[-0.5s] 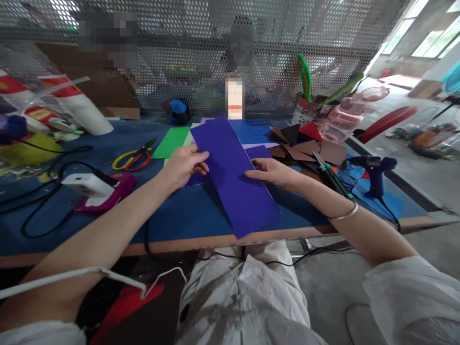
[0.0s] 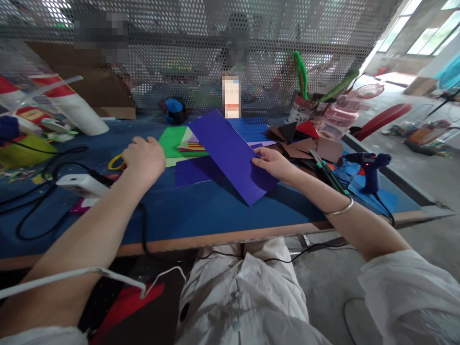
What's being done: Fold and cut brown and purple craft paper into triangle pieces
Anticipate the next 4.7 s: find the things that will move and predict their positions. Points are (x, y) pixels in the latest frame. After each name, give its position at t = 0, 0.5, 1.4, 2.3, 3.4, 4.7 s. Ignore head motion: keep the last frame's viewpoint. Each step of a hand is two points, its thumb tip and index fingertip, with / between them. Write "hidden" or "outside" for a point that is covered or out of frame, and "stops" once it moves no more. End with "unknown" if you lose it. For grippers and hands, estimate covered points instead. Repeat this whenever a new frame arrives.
folded purple paper sheet: (231, 156) (231, 162) (226, 152) (197, 132) (184, 122) (177, 119)
scissors with red and yellow handles: (124, 159) (160, 158) (249, 157) (277, 139) (267, 151) (259, 153)
left hand: (166, 155)/(161, 153) (177, 143)/(166, 133) (245, 189)/(246, 192) (216, 148)/(211, 139) (199, 136)/(200, 132) (197, 132)/(195, 128)
right hand: (249, 161)/(248, 158) (247, 165)/(245, 161) (237, 173)/(233, 172) (258, 151)/(266, 148) (247, 156)/(255, 152) (254, 158)/(259, 149)

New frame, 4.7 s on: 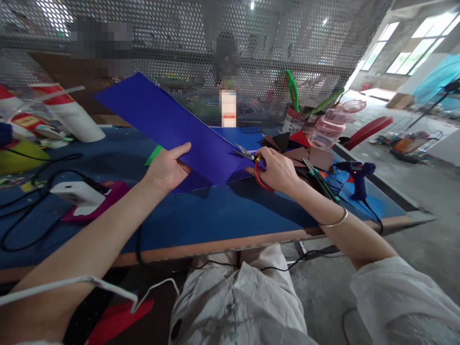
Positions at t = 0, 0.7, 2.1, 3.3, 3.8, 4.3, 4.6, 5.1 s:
folded purple paper sheet: (178, 129) (170, 127) (176, 126) (166, 114) (166, 113) (166, 114) (166, 113) (176, 118)
left hand: (196, 142)/(194, 137) (191, 140)/(190, 136) (191, 141)/(192, 129) (215, 159)/(208, 158) (216, 159)/(206, 161) (214, 159)/(208, 158) (216, 159)/(206, 159) (223, 169)/(212, 165)
right hand: (250, 166)/(255, 157) (249, 164)/(256, 156) (247, 167)/(258, 164) (242, 170)/(256, 162) (243, 170)/(257, 162) (243, 170)/(258, 165) (251, 168)/(258, 166) (248, 172)/(256, 161)

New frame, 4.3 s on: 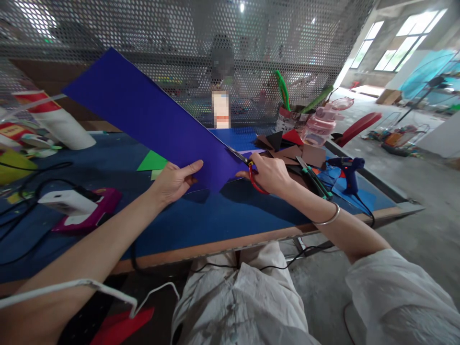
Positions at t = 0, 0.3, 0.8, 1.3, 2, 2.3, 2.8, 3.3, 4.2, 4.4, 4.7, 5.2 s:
folded purple paper sheet: (156, 119) (155, 118) (166, 122) (159, 119) (161, 121) (161, 122) (171, 129) (171, 129) (169, 127) (173, 129) (174, 130) (183, 138)
left hand: (208, 161)/(201, 161) (209, 162)/(200, 162) (216, 171)/(206, 167) (217, 167)/(200, 170) (216, 167)/(206, 169) (214, 168)/(209, 166) (213, 167)/(209, 167) (215, 170)/(209, 170) (221, 175)/(208, 177) (220, 174)/(212, 175) (220, 176)/(210, 175) (190, 149)/(192, 151)
right hand: (238, 171)/(252, 165) (245, 168)/(252, 166) (242, 172)/(250, 162) (245, 170)/(251, 160) (248, 168)/(252, 161) (249, 167)/(252, 161) (255, 165)/(252, 163) (249, 168)/(251, 159) (259, 168)/(251, 162) stops

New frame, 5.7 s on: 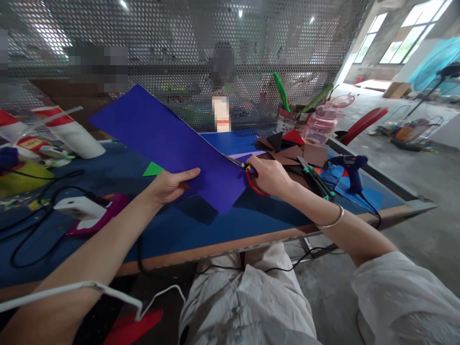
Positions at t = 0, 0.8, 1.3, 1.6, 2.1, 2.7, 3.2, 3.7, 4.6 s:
left hand: (205, 170)/(199, 152) (207, 171)/(201, 155) (211, 172)/(204, 154) (211, 172)/(205, 156) stops

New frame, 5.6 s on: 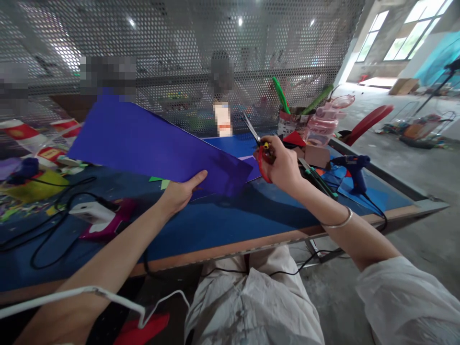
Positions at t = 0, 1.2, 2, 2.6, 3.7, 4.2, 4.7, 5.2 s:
scissors with red and yellow handles: (263, 149) (243, 166) (240, 163) (242, 163) (242, 167) (243, 168) (243, 168) (241, 165)
left hand: (214, 172)/(205, 157) (194, 164)/(201, 151) (192, 164)/(204, 153) (192, 165)/(204, 155) (194, 166)/(203, 157) (196, 166)/(203, 155) stops
right hand: (257, 158)/(256, 143) (233, 178)/(237, 156) (229, 175)/(239, 155) (231, 177)/(240, 157) (235, 181)/(242, 164) (236, 181)/(243, 165) (239, 176)/(243, 167) (229, 181)/(242, 166)

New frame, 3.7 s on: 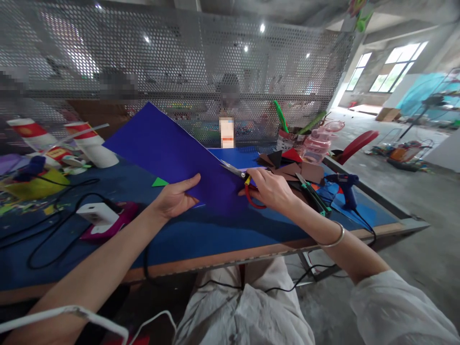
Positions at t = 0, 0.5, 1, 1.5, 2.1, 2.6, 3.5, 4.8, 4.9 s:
scissors with red and yellow handles: (246, 178) (246, 179) (246, 179) (245, 176) (240, 175) stops
right hand: (238, 191)/(245, 176) (239, 191)/(246, 176) (243, 187)/(246, 178) (233, 191)/(245, 177) (226, 189)/(240, 174) stops

